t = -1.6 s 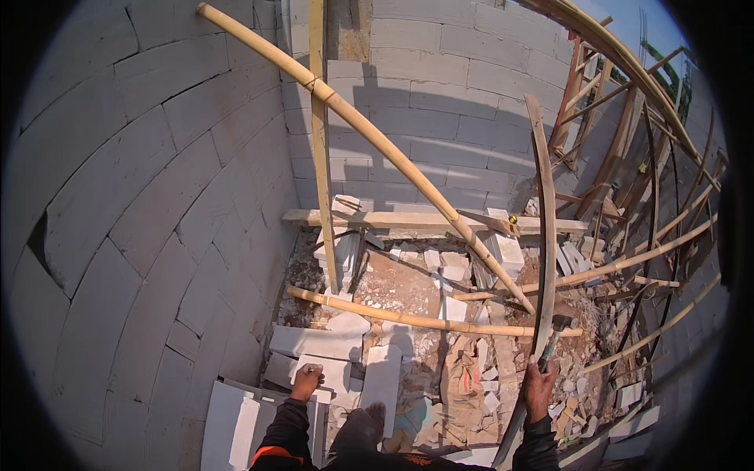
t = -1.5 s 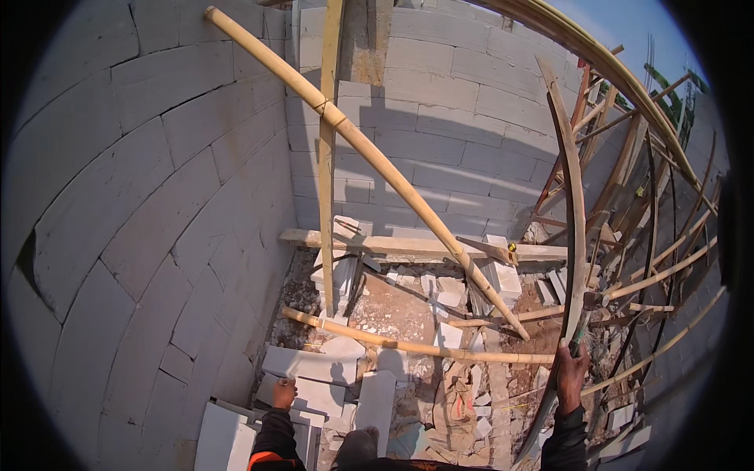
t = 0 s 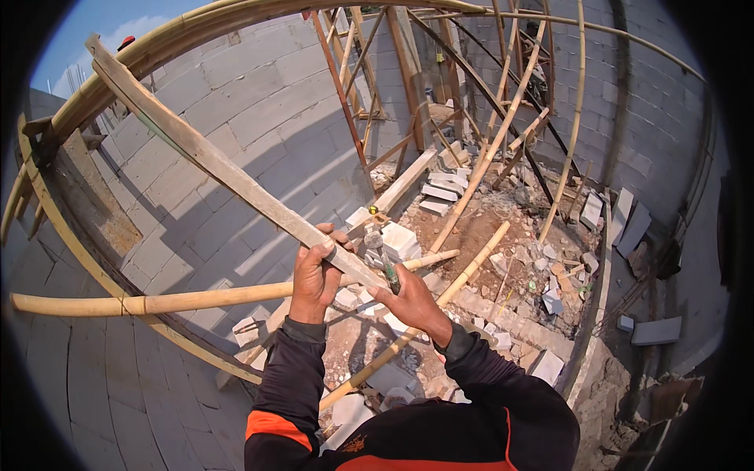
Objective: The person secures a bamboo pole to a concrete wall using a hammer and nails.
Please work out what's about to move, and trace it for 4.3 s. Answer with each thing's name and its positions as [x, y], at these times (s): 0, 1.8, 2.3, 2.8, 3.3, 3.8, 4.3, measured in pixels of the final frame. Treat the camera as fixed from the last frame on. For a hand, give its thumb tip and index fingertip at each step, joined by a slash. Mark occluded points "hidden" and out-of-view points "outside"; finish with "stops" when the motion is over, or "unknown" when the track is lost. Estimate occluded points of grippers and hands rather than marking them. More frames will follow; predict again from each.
split bamboo strip with green stain: [242, 183] outside outside outside outside outside outside
claw hammer with green handle: [388, 268] [148, 16] hidden hidden hidden hidden [159, 10]
left hand: [329, 245]/[329, 226] [135, 284]/[107, 279] [125, 282]/[103, 276] [130, 297]/[102, 290] stops
right hand: [372, 290]/[386, 276] [155, 19]/[158, 6] unknown

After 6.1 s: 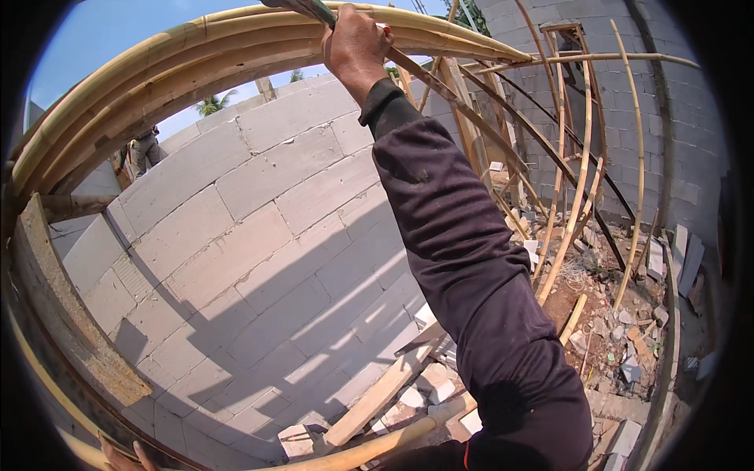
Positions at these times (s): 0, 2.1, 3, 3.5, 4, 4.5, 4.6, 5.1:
split bamboo strip with green stain: [471, 115] hidden hidden hidden [593, 179] [561, 251] [562, 253] [551, 251]
claw hammer with green handle: [309, 7] [210, 6] hidden hidden [621, 311] [612, 332] [613, 331] [622, 345]
left hand: [135, 444]/[102, 438] [138, 433]/[98, 426] [129, 431]/[96, 423] [104, 433]/[89, 442] [181, 430]/[156, 424] [452, 409]/[436, 395] [452, 410]/[436, 396] [449, 426]/[435, 419]
right hand: [331, 32]/[338, 24] outside unknown

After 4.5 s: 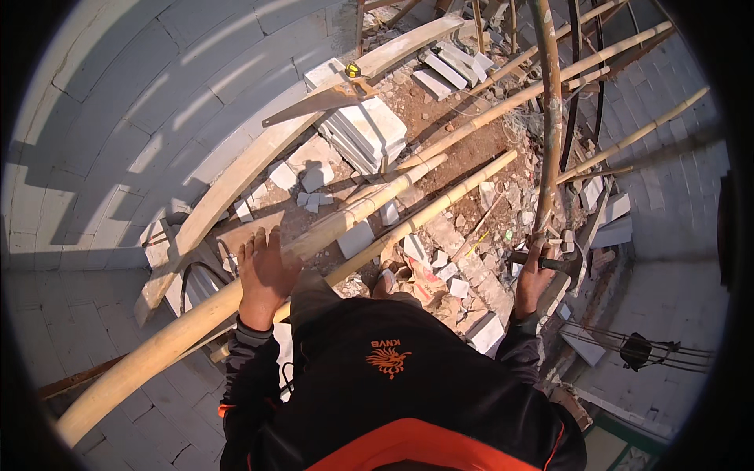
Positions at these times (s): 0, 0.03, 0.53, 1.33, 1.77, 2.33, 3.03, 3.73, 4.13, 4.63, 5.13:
split bamboo strip with green stain: [551, 100] [549, 103] [520, 82] outside outside [145, 61] [62, 128] [56, 114] hidden hidden hidden
claw hammer with green handle: [554, 264] [554, 262] [543, 266] [538, 100] [520, 34] [352, 5] [238, 3] outside outside [141, 12] [90, 48]
left hand: [297, 259]/[275, 230] [299, 257]/[278, 228] [298, 268]/[281, 252] [299, 272]/[285, 261] [301, 276]/[283, 262] [267, 276]/[267, 316] [301, 277]/[307, 322] [302, 283]/[315, 322] [222, 236]/[235, 275] unknown
right hand: [540, 243]/[532, 245] [539, 242]/[532, 246] [539, 258]/[536, 260] [533, 102]/[528, 100] [514, 38]/[510, 38] [351, 8]/[343, 5] [246, 12]/[251, 20] outside [203, 7]/[205, 19] [132, 21]/[133, 33] [86, 54]/[82, 60]

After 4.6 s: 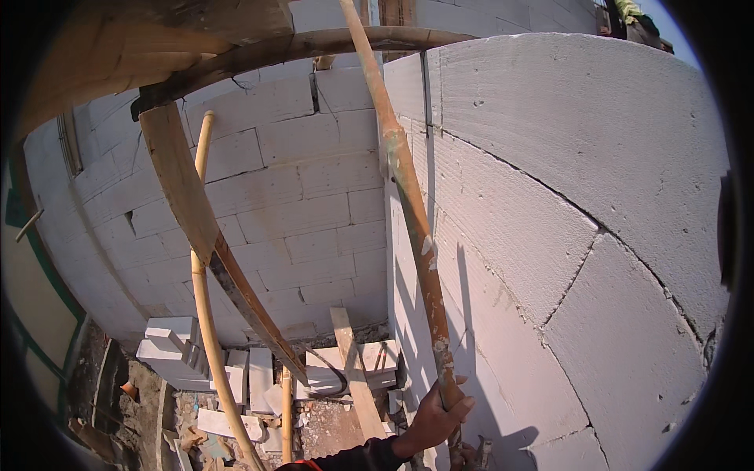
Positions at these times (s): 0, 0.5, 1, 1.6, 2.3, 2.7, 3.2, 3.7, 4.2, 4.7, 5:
split bamboo strip with green stain: [401, 165] [403, 102] [383, 82] [369, 132] [390, 99] [394, 71] [397, 44] [389, 20] [407, 24] [422, 26] [421, 47]
claw hammer with green handle: [481, 455] [467, 400] [462, 338] [487, 323] [434, 365] [434, 377] [460, 328] [477, 243] [482, 171] [496, 181] [484, 202]
left hand: [468, 400]/[462, 380] [422, 141]/[428, 138] [375, 43]/[389, 48] [362, 35]/[370, 39] [370, 4]/[399, 13] [402, 47]/[417, 56] outside/[398, 11] outside outside outside outside
right hand: [461, 453]/[464, 444] [454, 401]/[464, 386] [453, 345]/[466, 328] [471, 326]/[469, 319] [426, 374]/[428, 357] [430, 389]/[434, 374] [436, 332]/[438, 330] [435, 239]/[441, 233] [448, 158]/[445, 162] [463, 164]/[473, 157] [454, 185]/[457, 185]

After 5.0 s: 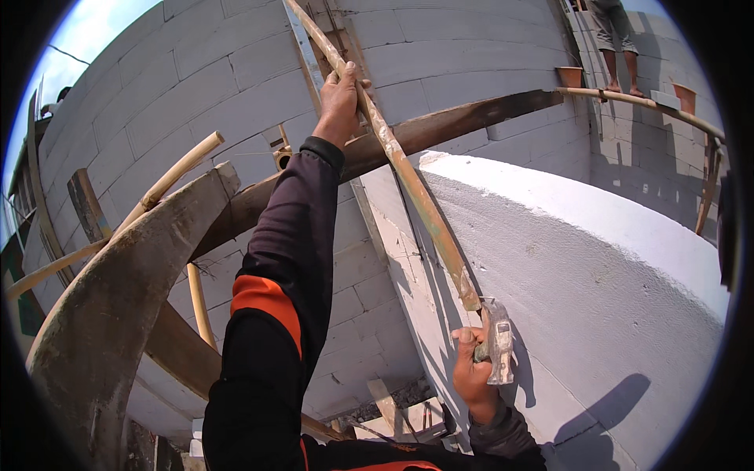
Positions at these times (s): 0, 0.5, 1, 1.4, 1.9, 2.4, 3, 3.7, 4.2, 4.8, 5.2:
split bamboo strip with green stain: [386, 141] [393, 147] [396, 151] [401, 167] [385, 188] [381, 201] [369, 213] [361, 213] [361, 219] [356, 214] [348, 215]
claw hammer with green handle: [494, 346] [485, 347] [493, 351] [502, 358] [496, 373] [451, 375] [446, 385] [412, 394] [405, 401] [428, 386] [448, 400]
left hand: [352, 64]/[356, 72] [343, 68]/[352, 74] [406, 157]/[383, 140] [402, 148]/[386, 137] [375, 174]/[378, 160] [387, 194]/[384, 184] [368, 242]/[397, 236] [414, 300]/[410, 289] [409, 303]/[408, 287] [407, 295]/[405, 290] [399, 303]/[396, 299]
right hand: [460, 335]/[464, 331] [451, 334]/[460, 318] [458, 329]/[467, 310] [466, 333]/[468, 311] [443, 350]/[463, 320] [440, 359]/[448, 339] [432, 369]/[438, 352] [426, 370]/[432, 362] [426, 379]/[429, 373] [432, 398]/[444, 387] [438, 406]/[457, 392]

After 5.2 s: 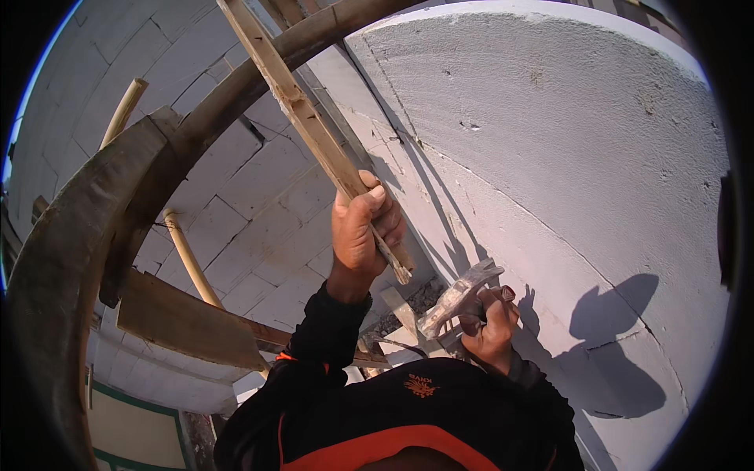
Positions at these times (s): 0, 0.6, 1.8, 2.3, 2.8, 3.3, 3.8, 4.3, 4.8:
split bamboo strip with green stain: [292, 100] [287, 101] [288, 121] [286, 115] [280, 94] [287, 86] [314, 70] [325, 70] [356, 114]
claw hammer with green handle: [464, 300] [498, 324] [457, 277] [402, 259] [412, 295] [437, 275] [445, 286] [450, 283] [449, 277]
left hand: [379, 189]/[375, 185] [371, 194]/[366, 193] [322, 187]/[357, 190] [313, 193]/[346, 208] [358, 221]/[348, 216] [381, 222]/[369, 215] [398, 218]/[385, 210] [404, 211]/[391, 203] [407, 213]/[395, 208]
right hand: [455, 310]/[473, 290] [450, 304]/[468, 282] [456, 293]/[456, 275] [376, 282]/[375, 268] [387, 311]/[395, 296] [407, 284]/[413, 286] [415, 288]/[421, 287] [419, 284]/[422, 284] [418, 284]/[420, 281]

